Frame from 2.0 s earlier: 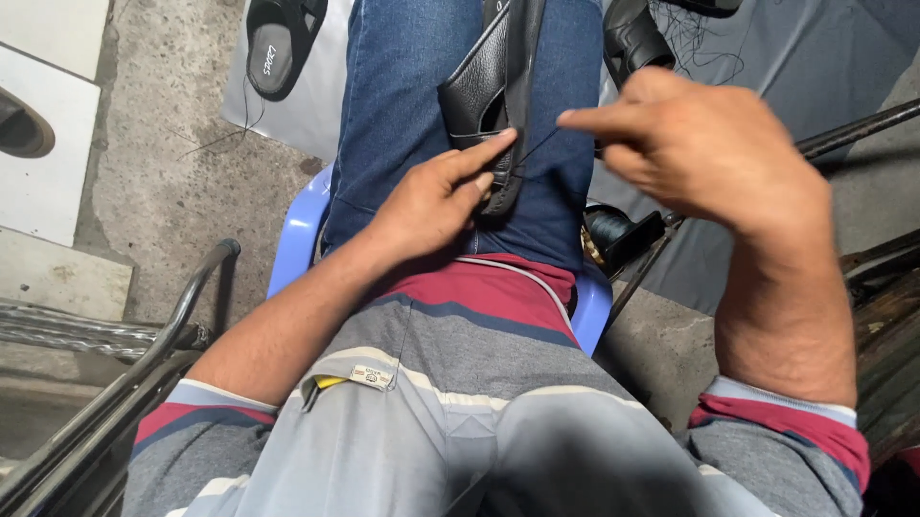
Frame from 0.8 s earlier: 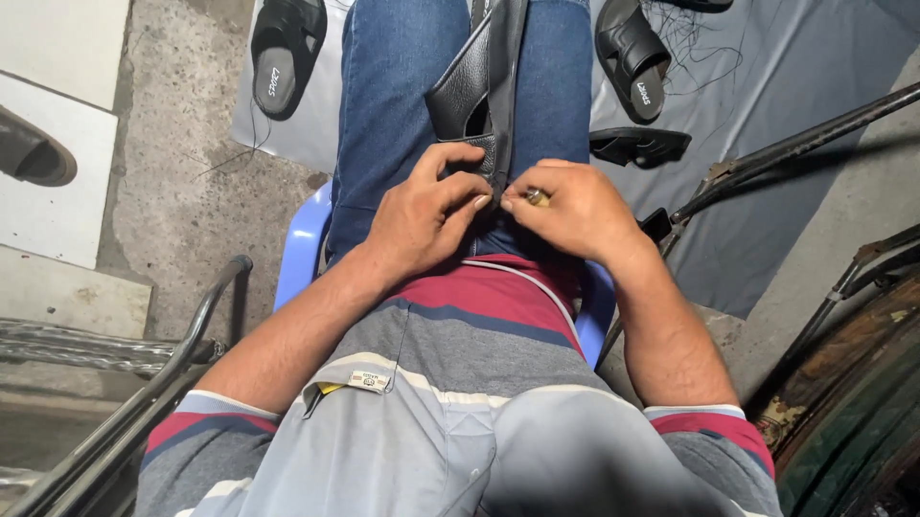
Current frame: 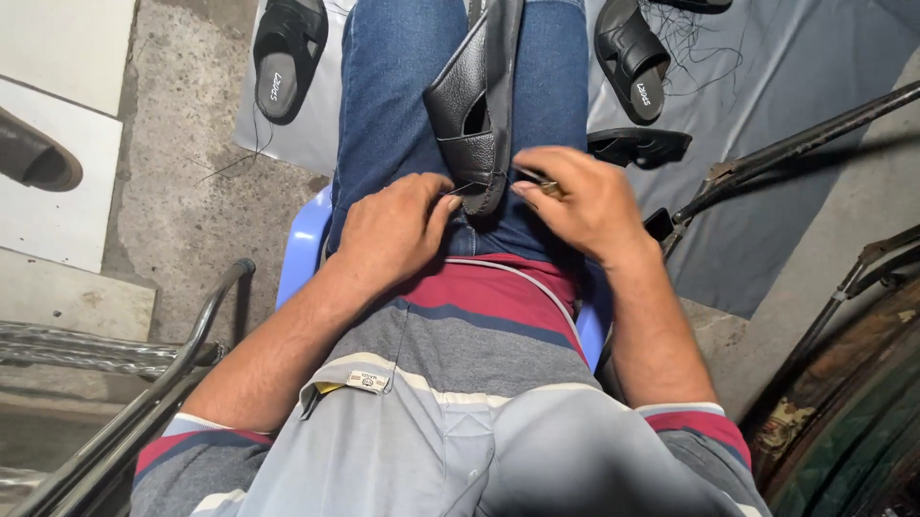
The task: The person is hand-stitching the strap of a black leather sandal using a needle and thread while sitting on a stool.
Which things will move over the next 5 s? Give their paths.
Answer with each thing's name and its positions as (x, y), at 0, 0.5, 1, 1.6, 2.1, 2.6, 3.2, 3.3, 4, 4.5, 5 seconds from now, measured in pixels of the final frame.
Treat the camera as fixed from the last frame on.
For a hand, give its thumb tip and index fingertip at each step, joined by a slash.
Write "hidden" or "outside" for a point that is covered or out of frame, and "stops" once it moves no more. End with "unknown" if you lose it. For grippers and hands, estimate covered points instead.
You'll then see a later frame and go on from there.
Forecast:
black leather cross-strap sandal: (476, 101) (469, 95) (466, 105) (468, 105) (473, 94) (470, 94) (474, 93) (472, 96) (469, 92) (467, 88) (465, 85)
brass-handled stitching awl: (548, 187) (542, 170) (543, 175) (518, 172) (494, 168) (491, 165) (491, 167) (487, 169) hidden hidden hidden
black sewing thread: (466, 187) (494, 169) (472, 195) (473, 191) (474, 187) (461, 215) (467, 218) (467, 222) hidden hidden hidden
left hand: (451, 197)/(449, 185) (444, 200)/(458, 187) (466, 196)/(470, 191) (334, 164)/(315, 140) (467, 187)/(470, 193) (474, 172)/(471, 188) (480, 179)/(481, 193) (480, 179)/(480, 192) (435, 232)/(439, 227) (459, 188)/(447, 172) (484, 183)/(453, 167)
right hand: (527, 182)/(523, 161) (512, 155)/(511, 151) (512, 167)/(509, 163) (556, 173)/(535, 142) (526, 180)/(505, 165) (528, 176)/(497, 163) (524, 182)/(501, 170) (520, 181)/(501, 173) (510, 164)/(508, 160) (514, 151)/(505, 144) (511, 155)/(506, 153)

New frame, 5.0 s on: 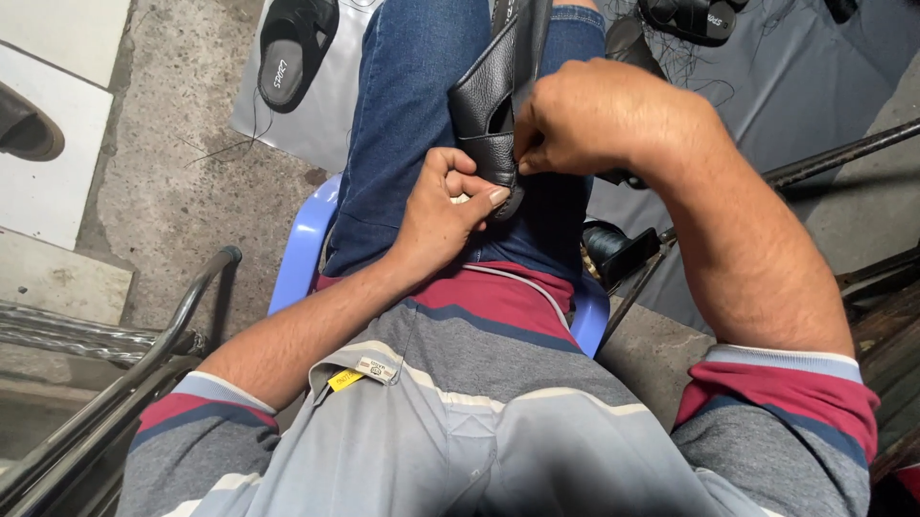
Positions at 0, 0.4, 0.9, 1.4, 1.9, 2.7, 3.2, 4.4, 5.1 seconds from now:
black leather cross-strap sandal: (492, 93) (497, 99) (503, 85) (503, 90) (505, 102) (516, 103) (493, 116) (519, 119) (497, 115)
brass-handled stitching awl: hidden hidden (560, 174) (554, 185) (554, 183) (554, 179) (558, 196) (546, 166) (566, 167)
black sewing thread: hidden (535, 151) (525, 176) (519, 187) (520, 186) (520, 185) (492, 202) hidden hidden
left hand: (501, 191)/(470, 172) (489, 200)/(500, 150) (519, 181)/(524, 170) (506, 204)/(514, 195) (489, 212)/(494, 178) (481, 244)/(513, 204) (482, 203)/(476, 188) (468, 200)/(477, 157) (479, 231)/(476, 202)
right hand: (532, 166)/(526, 163) (606, 162)/(559, 134) (534, 186)/(520, 153) (526, 195)/(528, 189) (880, 128)/(910, 84) (526, 169)/(525, 163) (528, 178)/(527, 177) (515, 163)/(558, 110) (532, 167)/(530, 140)

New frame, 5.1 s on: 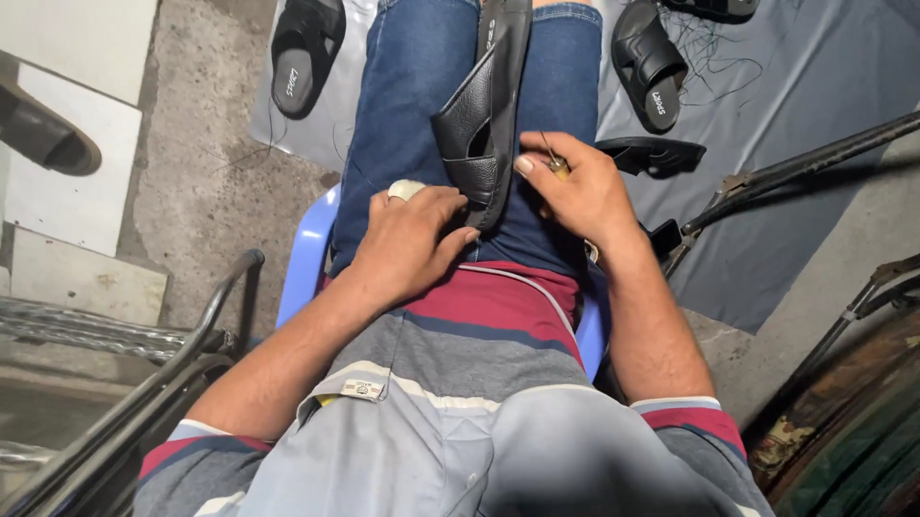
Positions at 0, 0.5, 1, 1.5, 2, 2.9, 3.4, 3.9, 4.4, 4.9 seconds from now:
brass-handled stitching awl: (556, 164) (555, 242) (618, 272) (522, 176) (497, 165) hidden hidden hidden hidden hidden
black sewing thread: hidden hidden hidden (469, 229) (466, 222) (467, 229) (468, 229) (466, 229) (466, 218) (465, 207)
left hand: (469, 232)/(467, 202) (478, 230)/(459, 178) (467, 205)/(452, 185) (486, 182)/(486, 195) (481, 177)/(475, 194) (476, 177)/(474, 190) (481, 182)/(485, 190) (481, 183)/(487, 189) (430, 238)/(436, 231) (456, 204)/(438, 192)
right hand: (522, 165)/(520, 138) (527, 250)/(519, 244) (589, 286)/(588, 244) (539, 196)/(521, 174) (531, 169)/(507, 163) (530, 181)/(503, 170) (522, 183)/(510, 173) (504, 176)/(513, 168) (521, 168)/(523, 174) (520, 169)/(505, 162)

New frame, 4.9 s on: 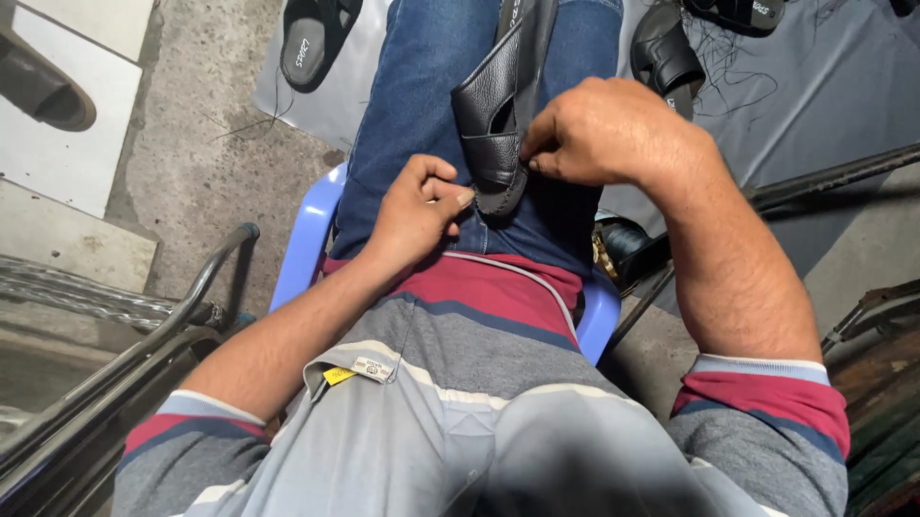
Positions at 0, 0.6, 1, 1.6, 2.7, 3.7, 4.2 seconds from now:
brass-handled stitching awl: hidden hidden hidden (616, 183) hidden (569, 181) (559, 183)
black sewing thread: (477, 198) (516, 169) (549, 143) (538, 166) hidden (513, 187) (498, 189)
left hand: (468, 194)/(451, 180) (499, 190)/(473, 172) (477, 194)/(485, 156) (514, 170)/(521, 168) (484, 205)/(486, 193) (490, 199)/(482, 188) (479, 201)/(476, 184)
right hand: (539, 163)/(523, 155) (533, 169)/(526, 160) (620, 151)/(585, 116) (583, 210)/(573, 131) unknown

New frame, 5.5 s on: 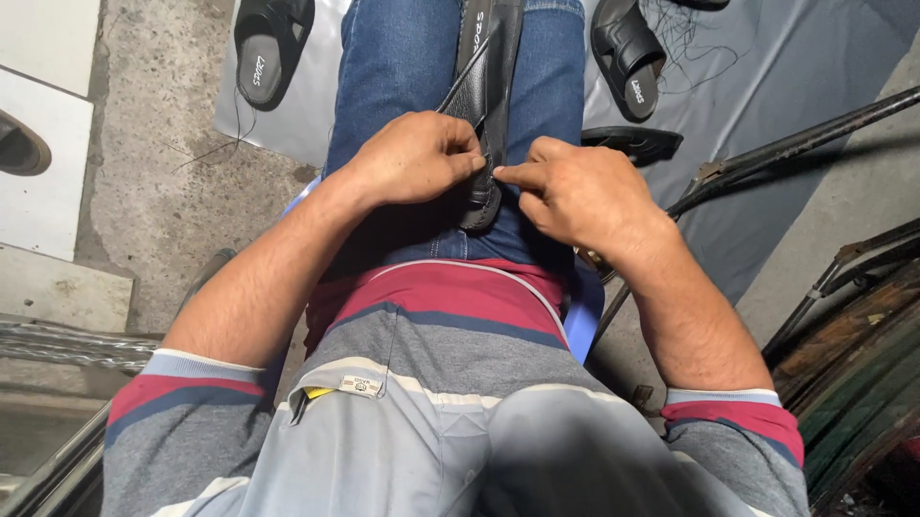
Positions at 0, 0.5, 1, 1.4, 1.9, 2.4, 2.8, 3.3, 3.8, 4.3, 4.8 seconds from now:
black leather cross-strap sandal: (484, 98) (492, 92) (481, 114) (475, 106) (478, 109) (478, 110) (474, 111) (477, 110) (486, 94) (507, 98) (519, 110)
black sewing thread: hidden hidden hidden (479, 192) (458, 223) hidden hidden hidden (544, 183) hidden hidden
left hand: (479, 160)/(477, 166) (491, 159)/(490, 168) (447, 225)/(452, 216) (463, 209)/(474, 202) (445, 226)/(451, 221) (448, 201)/(449, 188) (479, 195)/(447, 173) (475, 203)/(456, 181) (507, 203)/(507, 161) (510, 187)/(507, 179) (522, 200)/(518, 203)
right hand: (526, 194)/(500, 180) (505, 187)/(513, 179) (515, 175)/(517, 176) (512, 171)/(507, 167) (516, 168)/(514, 164) (520, 165)/(515, 160) (519, 163)/(515, 161) (520, 190)/(510, 181) (585, 187)/(547, 155) (548, 149)/(554, 161) (729, 149)/(714, 152)

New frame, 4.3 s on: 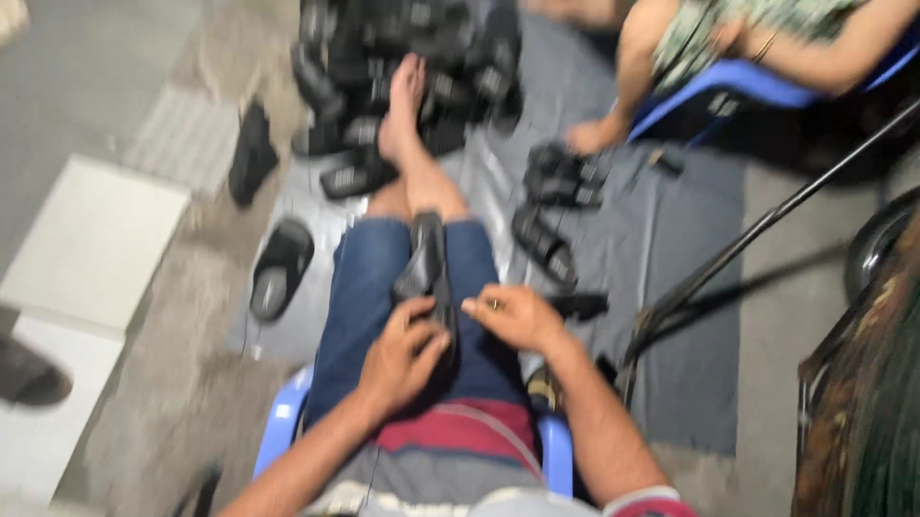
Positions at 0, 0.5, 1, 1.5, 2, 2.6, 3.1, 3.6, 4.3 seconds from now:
brass-handled stitching awl: (494, 303) (508, 310) (520, 316) hidden hidden (489, 334) (493, 337) (453, 324) (449, 323)
left hand: (444, 336)/(442, 333) (459, 348)/(457, 351) (446, 338)/(445, 339) (429, 355)/(427, 342) (404, 402)/(421, 411) (427, 364)/(429, 364) (391, 367)/(400, 370) (447, 357)/(428, 313) (452, 349)/(433, 307)
right hand: (466, 309)/(475, 317) (571, 286)/(564, 290) (515, 314)/(506, 289) (469, 329)/(469, 329) (446, 313)/(443, 310) (466, 329)/(456, 324) (476, 341)/(466, 329) (475, 330)/(460, 322) (477, 325)/(455, 320)

